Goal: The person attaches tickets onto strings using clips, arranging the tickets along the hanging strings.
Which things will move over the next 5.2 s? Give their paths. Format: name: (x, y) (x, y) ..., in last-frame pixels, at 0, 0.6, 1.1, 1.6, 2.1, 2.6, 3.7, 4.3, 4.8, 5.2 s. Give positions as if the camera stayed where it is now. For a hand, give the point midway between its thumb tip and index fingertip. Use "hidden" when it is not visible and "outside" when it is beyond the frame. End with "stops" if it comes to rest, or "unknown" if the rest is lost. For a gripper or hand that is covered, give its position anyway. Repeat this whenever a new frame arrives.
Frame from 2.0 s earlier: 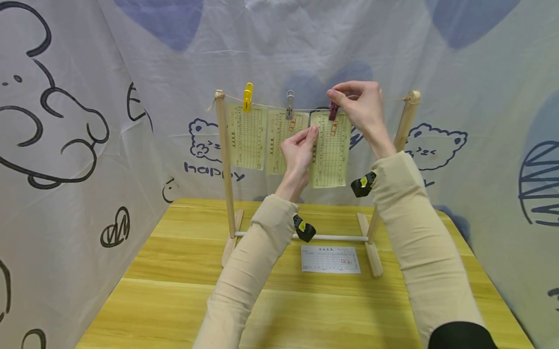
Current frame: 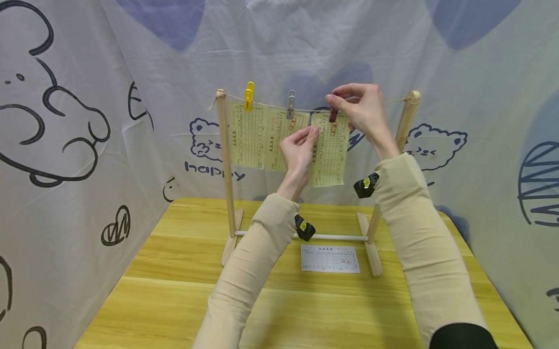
white paper ticket: (330, 259) (330, 259) (330, 259) (330, 259) (330, 259) (331, 258) (302, 267) (297, 270) (295, 270) (290, 272)
left hand: (313, 129) (308, 139) (309, 169) (314, 212) (324, 240) (324, 251) (301, 254) (299, 252) (301, 254) (294, 257)
right hand: (324, 99) (332, 100) (368, 142) (384, 215) (390, 241) (383, 245) (379, 247) stops

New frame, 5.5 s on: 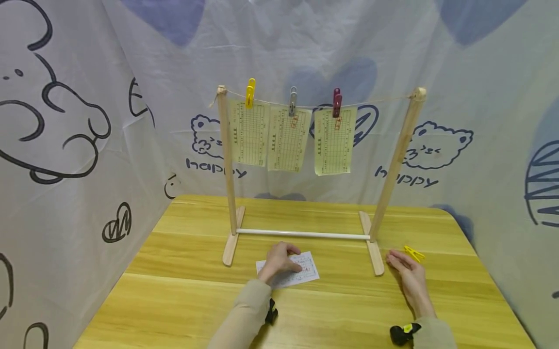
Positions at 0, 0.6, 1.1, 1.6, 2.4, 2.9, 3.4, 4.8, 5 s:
yellow plastic clip: (414, 254) (414, 254) (414, 254) (412, 251) (403, 253) (400, 254) (407, 253) (395, 256) (397, 253)
right hand: (382, 248) (382, 248) (381, 248) (405, 249) (393, 255) (397, 253) (400, 251) (390, 255) (392, 252)

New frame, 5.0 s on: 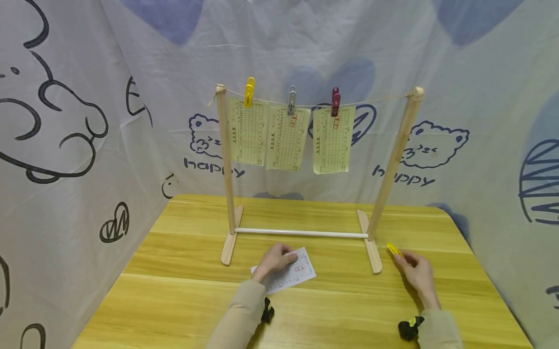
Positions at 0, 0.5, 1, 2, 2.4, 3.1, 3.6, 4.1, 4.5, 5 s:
white paper ticket: (286, 271) (288, 270) (294, 264) (322, 247) (329, 237) (339, 226) (345, 216) (346, 206) (350, 194) (349, 176)
yellow plastic clip: (395, 251) (397, 247) (390, 242) (389, 224) (392, 212) (393, 192) (392, 176) (400, 159) (402, 145) (413, 127)
left hand: (294, 252) (295, 250) (298, 240) (312, 220) (317, 212) (325, 198) (329, 187) (333, 176) (334, 166) (328, 150)
right hand: (389, 250) (396, 241) (390, 233) (391, 216) (394, 205) (394, 185) (394, 169) (400, 152) (402, 139) (412, 119)

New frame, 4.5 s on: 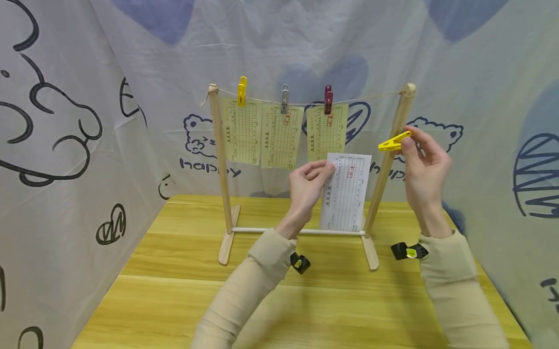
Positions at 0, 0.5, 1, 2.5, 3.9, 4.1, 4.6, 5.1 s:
white paper ticket: (345, 192) (343, 174) (349, 165) (368, 143) (367, 138) stops
yellow plastic clip: (395, 142) (405, 124) (401, 100) (390, 79) (381, 84) (379, 86) (378, 90) (378, 94)
left hand: (328, 164) (322, 149) (328, 138) (347, 123) (349, 117) stops
right hand: (394, 136) (404, 116) (399, 95) (385, 70) (373, 75) (372, 75) (370, 78) (369, 81)

